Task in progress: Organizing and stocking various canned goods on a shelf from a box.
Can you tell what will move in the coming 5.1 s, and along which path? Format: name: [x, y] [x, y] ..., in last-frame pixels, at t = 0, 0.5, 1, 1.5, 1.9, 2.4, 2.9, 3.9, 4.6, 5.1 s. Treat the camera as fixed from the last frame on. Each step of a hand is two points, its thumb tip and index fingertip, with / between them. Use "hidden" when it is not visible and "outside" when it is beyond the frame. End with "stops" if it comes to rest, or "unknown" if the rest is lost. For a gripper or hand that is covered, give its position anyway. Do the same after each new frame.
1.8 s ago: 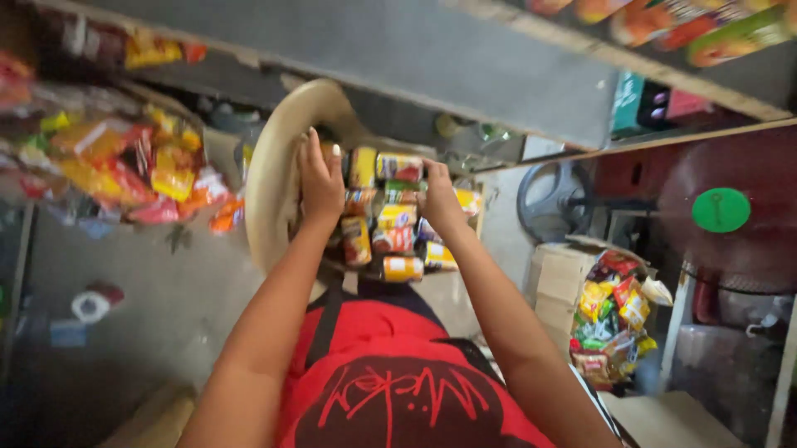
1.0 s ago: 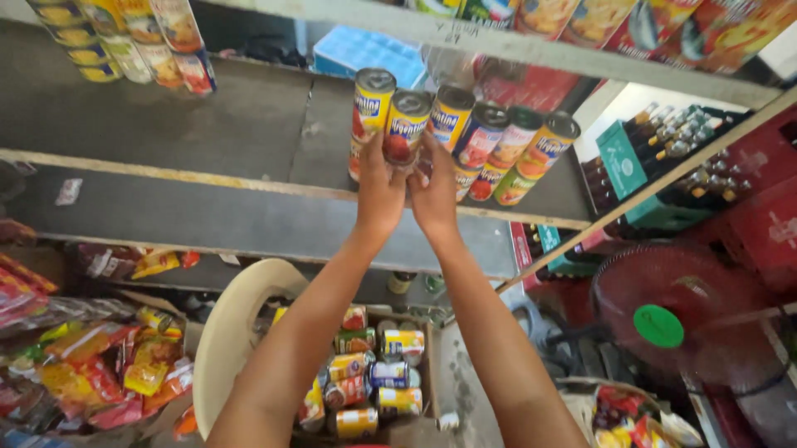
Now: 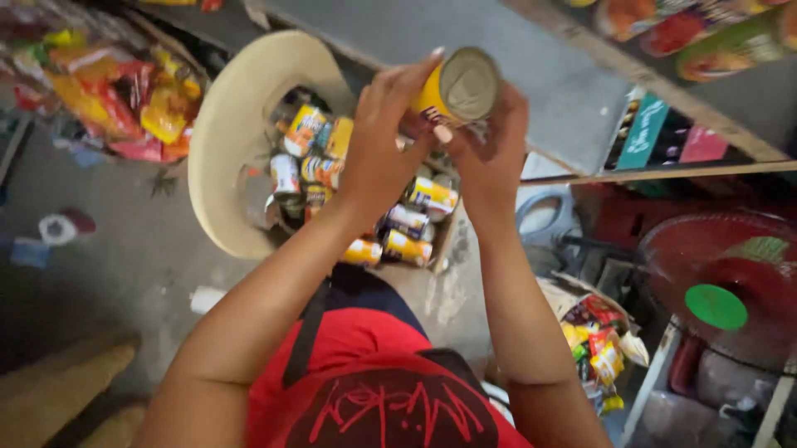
yellow Argentina can with red meat picture: [451, 93] [379, 206] [392, 208] [415, 198] stops
yellow Argentina can with red meat picture: outside outside outside outside outside outside [551, 5] [388, 210] [376, 204] [376, 204]
left hand: [434, 118]/[430, 53] [374, 223]/[367, 188] [387, 218]/[384, 192] [432, 170]/[434, 128] outside outside [531, 62]/outside [384, 225]/[386, 195] [560, 83]/[599, 12] outside
right hand: [442, 130]/[490, 80] [377, 204]/[395, 198] [401, 212]/[411, 207] [480, 203]/[492, 193] [643, 85]/[687, 29] outside [546, 106]/outside [392, 224]/[402, 204] [625, 160]/[648, 133] outside

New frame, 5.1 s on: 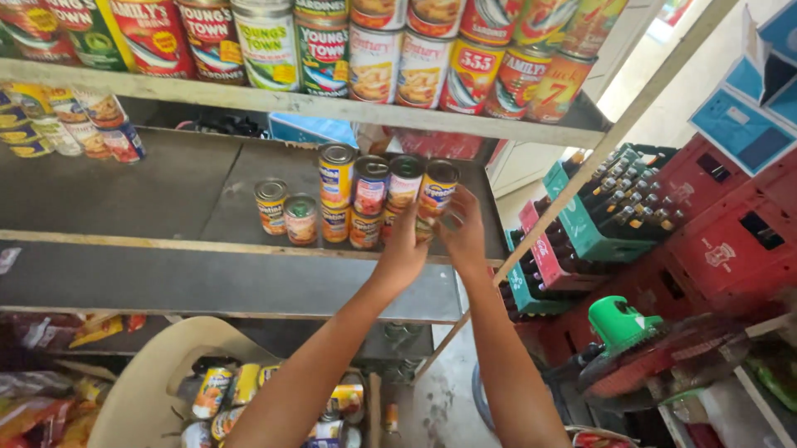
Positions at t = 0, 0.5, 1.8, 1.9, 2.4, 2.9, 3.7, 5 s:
orange-yellow Argentina can: [436, 190] [438, 198] [240, 396] [244, 396] [253, 395] [244, 398] [229, 403] [229, 403]
white Century Tuna can: [403, 182] [403, 182] [403, 182] [403, 182] [403, 182] [403, 182] [388, 183] [290, 402]
left hand: [427, 239]/[415, 201] [426, 244]/[415, 199] [250, 407]/[250, 379] [248, 413]/[251, 383] [246, 412]/[253, 381] [273, 316]/[272, 288] [398, 242]/[374, 205] outside
right hand: [432, 222]/[459, 189] [424, 212]/[453, 186] outside/[257, 426] outside/[260, 423] [278, 442]/[284, 415] [345, 336]/[346, 312] [381, 203]/[400, 173] [297, 420]/[291, 388]

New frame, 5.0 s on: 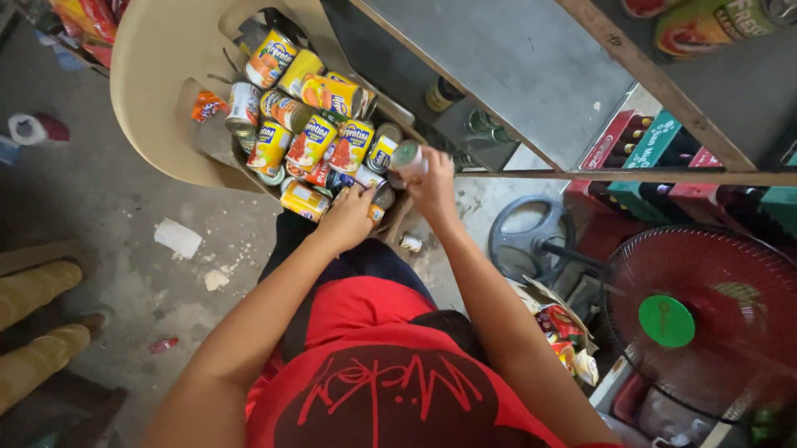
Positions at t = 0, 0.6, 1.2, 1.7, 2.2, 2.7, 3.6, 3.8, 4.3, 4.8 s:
white Century Tuna can: [410, 161] [396, 139] [434, 149] stops
dark blue can with red picture: outside outside outside outside outside [366, 35] [303, 113] [303, 112] hidden hidden
left hand: [373, 218]/[373, 187] [361, 209]/[363, 181] [427, 157]/[435, 122] [763, 14]/outside outside [351, 60]/outside [293, 124]/[268, 77] [294, 132]/[273, 86] [366, 10]/outside outside
right hand: [406, 182]/[419, 150] [400, 158]/[402, 120] [483, 131]/[501, 97] outside outside [335, 70]/outside [311, 158]/[317, 130] [313, 156]/[320, 126] [420, 106]/[437, 67] outside

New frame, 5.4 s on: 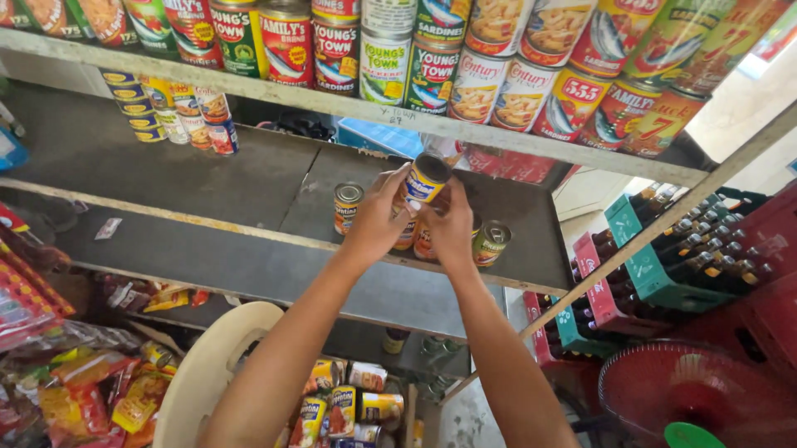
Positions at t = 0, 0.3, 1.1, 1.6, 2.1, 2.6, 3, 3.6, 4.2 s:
yellow Argentina can with orange picture: [423, 184] [352, 255] [208, 398] [206, 397] [227, 405] stops
green Fresca can: [491, 244] [491, 244] [491, 244] [491, 244] [491, 244] [491, 244] [491, 244] [515, 249] [526, 265]
left hand: [408, 206]/[403, 162] [338, 282]/[327, 231] [199, 416]/[187, 387] [198, 413]/[191, 387] outside [225, 416]/[180, 400] [348, 301]/[330, 266] [522, 283]/[506, 246] [518, 293]/[510, 252]
right hand: [419, 202]/[437, 173] [352, 276]/[353, 247] [267, 430]/[269, 413] [249, 431]/[244, 394] [243, 427]/[239, 395] [293, 379]/[286, 346] [401, 295]/[406, 263] [513, 273]/[537, 242] [511, 287]/[539, 264]

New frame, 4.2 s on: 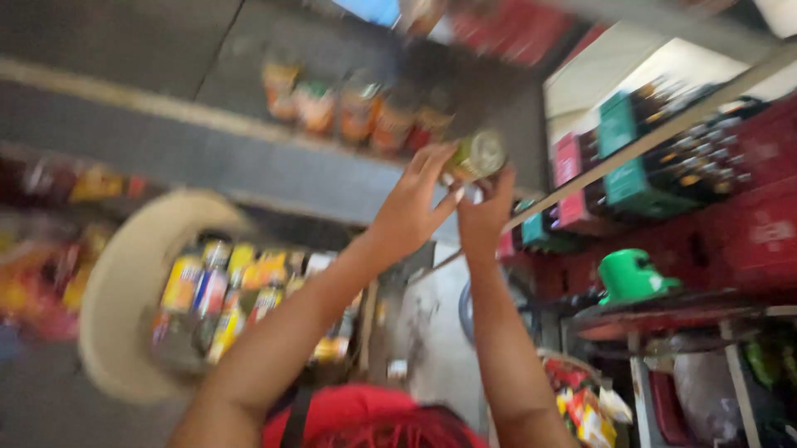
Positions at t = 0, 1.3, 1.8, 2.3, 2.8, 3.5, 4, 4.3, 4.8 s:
green Fresca can: [474, 158] [316, 330] [328, 316] [328, 316] [328, 316] [328, 316] [328, 316] [328, 316] [303, 318]
yellow Argentina can with pull tab: [430, 127] [430, 127] [430, 127] [425, 103] [430, 121] [314, 267] [293, 289] [303, 273] [303, 273]
left hand: [456, 193]/[452, 142] [287, 330]/[282, 304] [362, 196]/[355, 159] [416, 150]/[399, 106] [398, 167]/[385, 113] [284, 295]/[291, 271] [277, 310]/[281, 291] [291, 308]/[287, 281] [278, 314]/[278, 291]
right hand: [457, 182]/[493, 156] [326, 328]/[345, 303] [410, 190]/[431, 163] [405, 120]/[433, 90] [407, 134]/[441, 110] [313, 286]/[321, 259] [301, 311]/[311, 283] [319, 311]/[326, 303] [319, 326]/[327, 314]

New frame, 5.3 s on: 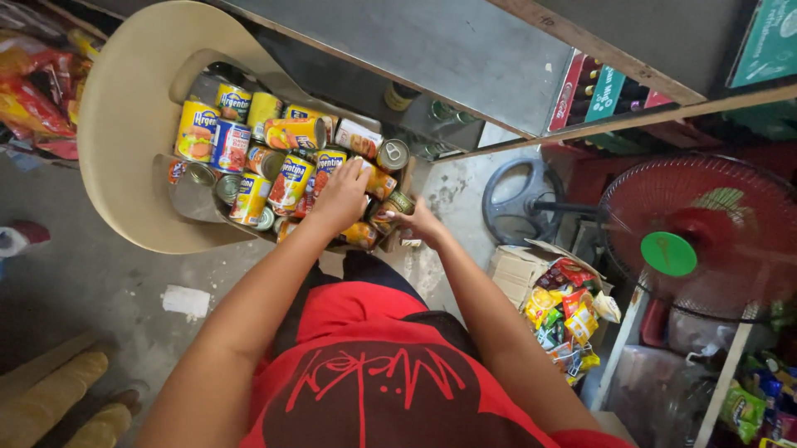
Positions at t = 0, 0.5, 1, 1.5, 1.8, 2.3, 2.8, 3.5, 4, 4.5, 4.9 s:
green Fresca can: [392, 212] [434, 220] stops
orange Argentina can: outside outside outside [531, 31] [355, 165] [308, 229] stops
left hand: [364, 196]/[367, 167] [429, 104]/[439, 60] [577, 5]/outside [484, 96]/[498, 3] [339, 173]/[334, 148] [291, 222]/[321, 240] [271, 222]/[283, 224] [273, 199]/[267, 192] [507, 16]/outside outside [347, 34]/outside
right hand: [388, 212]/[404, 197] [499, 130]/[528, 96] outside [500, 70]/[584, 17] [342, 187]/[365, 156] [295, 248]/[306, 201] [313, 250]/[294, 216] [332, 197]/[320, 159] outside outside [496, 18]/outside

